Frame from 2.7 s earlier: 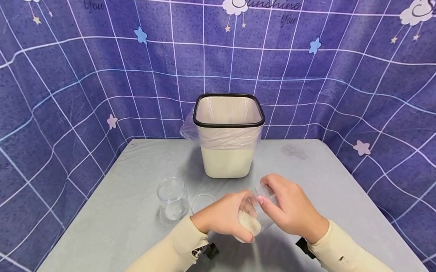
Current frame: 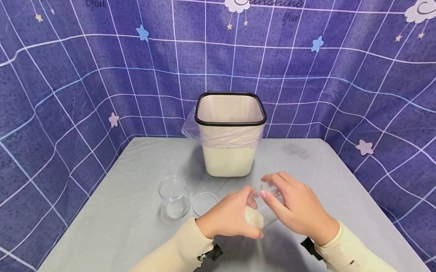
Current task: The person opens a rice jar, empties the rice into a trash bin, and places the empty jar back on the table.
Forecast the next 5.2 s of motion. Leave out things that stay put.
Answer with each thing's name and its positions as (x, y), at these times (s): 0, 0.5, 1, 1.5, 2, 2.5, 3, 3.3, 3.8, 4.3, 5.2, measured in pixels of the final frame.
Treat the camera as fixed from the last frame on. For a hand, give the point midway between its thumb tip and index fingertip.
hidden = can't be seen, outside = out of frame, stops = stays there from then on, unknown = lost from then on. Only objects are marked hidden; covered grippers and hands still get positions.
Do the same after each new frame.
left hand: (256, 216) (251, 214) (247, 212) (250, 215) (253, 217) (252, 216) (249, 213) (247, 212) (249, 212) (249, 214) (247, 210)

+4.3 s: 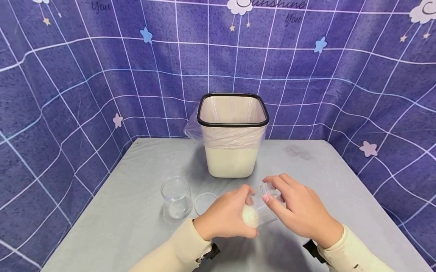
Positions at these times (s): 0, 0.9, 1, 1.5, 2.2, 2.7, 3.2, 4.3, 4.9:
left hand: (251, 214) (249, 211) (249, 211) (250, 212) (248, 211) (248, 211) (248, 211) (251, 219) (246, 207)

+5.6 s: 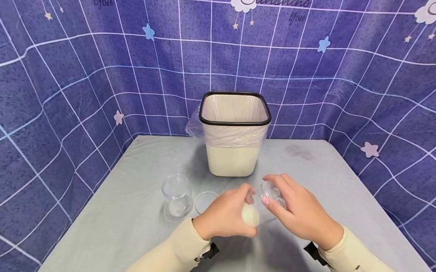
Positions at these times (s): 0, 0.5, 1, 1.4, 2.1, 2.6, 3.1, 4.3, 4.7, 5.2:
clear plastic rice jar: (258, 206) (258, 209) (257, 207) (258, 205) (258, 207) (258, 210) (258, 205) (254, 202) (252, 200) (251, 200)
clear round jar lid: (273, 193) (271, 196) (273, 195) (274, 195) (274, 194) (274, 196) (281, 186) (295, 192) (289, 203) (282, 211)
right hand: (258, 190) (257, 193) (260, 190) (264, 182) (261, 188) (262, 187) (272, 181) (282, 191) (282, 208) (280, 217)

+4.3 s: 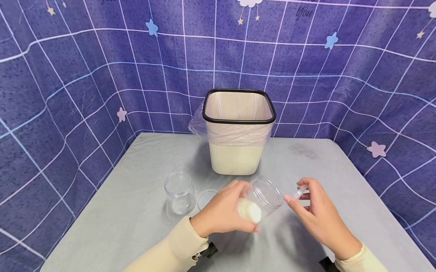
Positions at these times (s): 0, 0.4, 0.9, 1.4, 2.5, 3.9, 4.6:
clear plastic rice jar: (258, 202) (256, 199) (254, 200) (255, 199) (255, 197) (250, 191) (225, 170)
clear round jar lid: (300, 193) (293, 204) (286, 211) (286, 213) (286, 215) (289, 217) (289, 217)
left hand: (251, 209) (248, 210) (248, 212) (249, 211) (248, 211) (244, 201) (219, 177)
right hand: (287, 191) (286, 209) (283, 218) (286, 218) (284, 213) (284, 219) (286, 218)

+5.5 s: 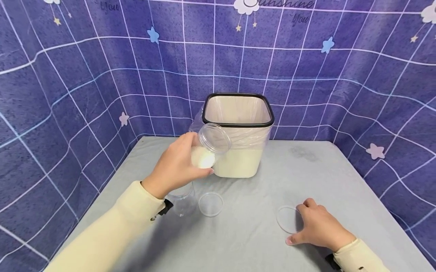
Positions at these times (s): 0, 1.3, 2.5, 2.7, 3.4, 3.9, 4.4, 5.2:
clear plastic rice jar: (208, 147) (193, 112) (195, 92) (197, 91) (199, 91) (199, 92) stops
left hand: (201, 157) (181, 121) (182, 100) (183, 99) (185, 97) (185, 98) (186, 95) (187, 90)

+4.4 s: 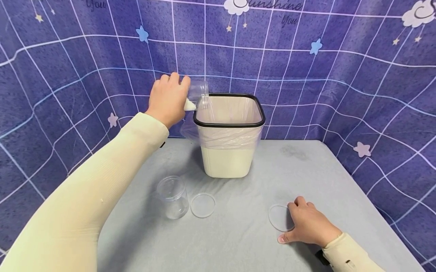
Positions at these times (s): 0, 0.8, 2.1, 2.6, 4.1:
clear plastic rice jar: (190, 94) (192, 95) (198, 95) (199, 94) (204, 94)
left hand: (177, 95) (177, 90) (185, 87) (186, 84) (192, 81)

